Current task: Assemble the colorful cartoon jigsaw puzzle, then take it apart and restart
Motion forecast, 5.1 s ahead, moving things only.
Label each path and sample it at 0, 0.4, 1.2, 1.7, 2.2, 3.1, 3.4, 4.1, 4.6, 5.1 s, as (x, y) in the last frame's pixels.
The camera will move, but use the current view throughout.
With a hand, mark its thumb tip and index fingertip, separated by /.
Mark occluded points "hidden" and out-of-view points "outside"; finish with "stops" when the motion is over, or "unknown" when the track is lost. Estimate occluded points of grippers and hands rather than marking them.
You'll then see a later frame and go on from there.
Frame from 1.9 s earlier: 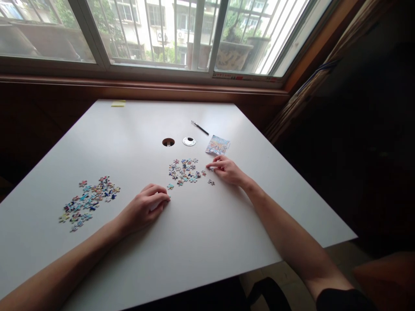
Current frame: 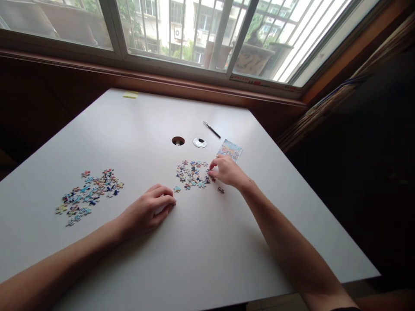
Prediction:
turquoise patterned puzzle piece: hidden (202, 173) (177, 205) (171, 207) (172, 205) stops
left hand: (170, 205)/(176, 208) (170, 205)/(177, 208) (165, 203)/(173, 202) (166, 206)/(174, 204) (169, 209)/(174, 206) (169, 209)/(171, 214) stops
right hand: (208, 171)/(208, 171) (200, 172)/(199, 173) (183, 206)/(179, 206) (179, 210)/(175, 214) (179, 208)/(176, 212) (178, 208)/(181, 214) (184, 198)/(186, 203) (224, 158)/(223, 162) (214, 161)/(212, 159) (208, 165)/(206, 164)

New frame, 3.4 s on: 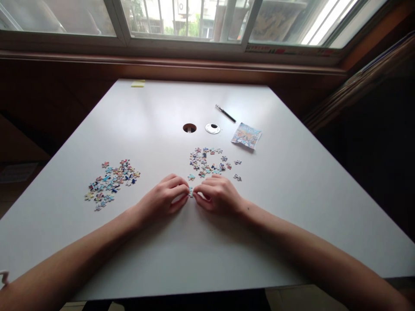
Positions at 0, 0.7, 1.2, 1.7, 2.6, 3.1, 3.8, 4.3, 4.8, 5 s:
pale purple puzzle piece: hidden (224, 158) (224, 158) (223, 157) (221, 156) (215, 165) (191, 199) stops
right hand: (199, 185)/(201, 190) (240, 143)/(239, 148) (229, 147)/(227, 145) (223, 152)/(221, 150) (221, 155)/(219, 153) (216, 164)/(213, 162) (199, 201)/(193, 201) (196, 204)/(193, 203) stops

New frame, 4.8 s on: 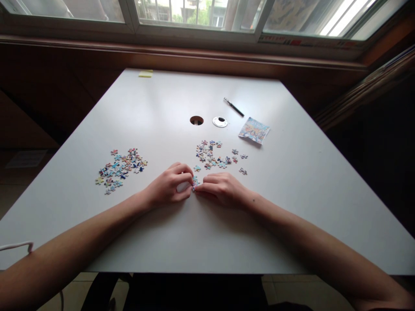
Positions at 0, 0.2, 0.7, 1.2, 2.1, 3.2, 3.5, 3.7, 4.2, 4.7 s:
yellow-green multicolored puzzle piece: hidden hidden (208, 166) (208, 166) (209, 164) (198, 186) (198, 192) stops
right hand: (200, 192)/(197, 191) (201, 192)/(197, 192) (206, 189)/(201, 191) (259, 138)/(253, 138) (212, 161)/(210, 161) (204, 188)/(200, 186) (203, 196)/(200, 194) (202, 196)/(201, 195) (202, 192)/(203, 194) (201, 192)/(206, 195)

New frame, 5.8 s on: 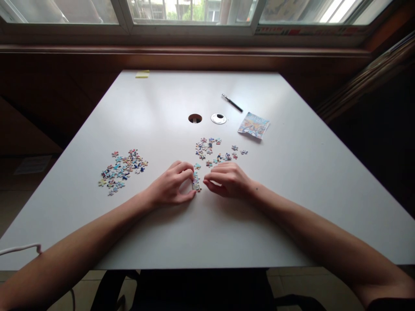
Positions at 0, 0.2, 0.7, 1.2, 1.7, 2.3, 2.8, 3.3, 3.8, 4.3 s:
left hand: (194, 190)/(194, 185) (192, 190)/(194, 184) (191, 188)/(194, 178) (190, 184)/(190, 178) (193, 190)/(194, 178) (190, 187)/(193, 176) (177, 177)/(175, 175) (174, 178)/(174, 176) stops
right hand: (207, 181)/(210, 184) (231, 148)/(229, 156) (244, 139)/(240, 149) (247, 139)/(243, 150) (250, 137)/(246, 147) (259, 136)/(254, 146) (258, 140)/(253, 149) stops

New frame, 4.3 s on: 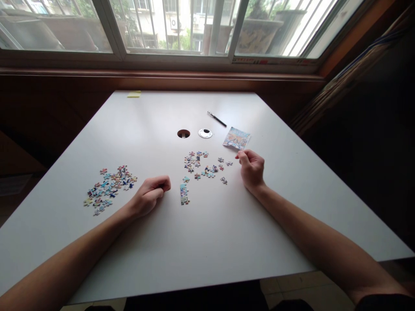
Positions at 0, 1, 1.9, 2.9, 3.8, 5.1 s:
dark multicolored puzzle piece: (198, 176) (198, 176) (198, 176) (198, 176) (204, 170) (205, 177)
right hand: (240, 152)/(238, 161) (239, 153)/(237, 161) (239, 153)/(237, 161) (202, 181)/(195, 175) (209, 171)/(204, 166) (207, 179)/(204, 174)

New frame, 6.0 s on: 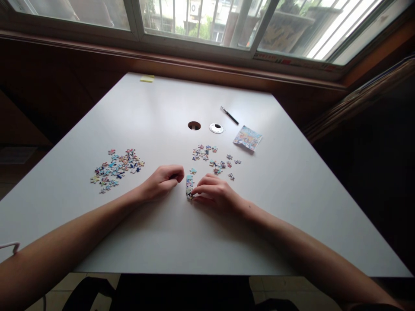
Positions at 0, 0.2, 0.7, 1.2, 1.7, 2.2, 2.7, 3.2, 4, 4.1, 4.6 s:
teal puzzle piece: (193, 171) (193, 171) (193, 171) (193, 171) (200, 168) (215, 164) stops
left hand: (174, 182)/(175, 183) (175, 182)/(175, 183) (174, 182)/(175, 183) (189, 194)/(191, 188) (188, 194)/(190, 188) (187, 191)/(190, 184) stops
right hand: (196, 199)/(193, 198) (195, 200)/(191, 199) (196, 200)/(193, 200) (195, 199)/(194, 197) (204, 182)/(201, 176) (220, 169)/(220, 167) (235, 160)/(237, 160) stops

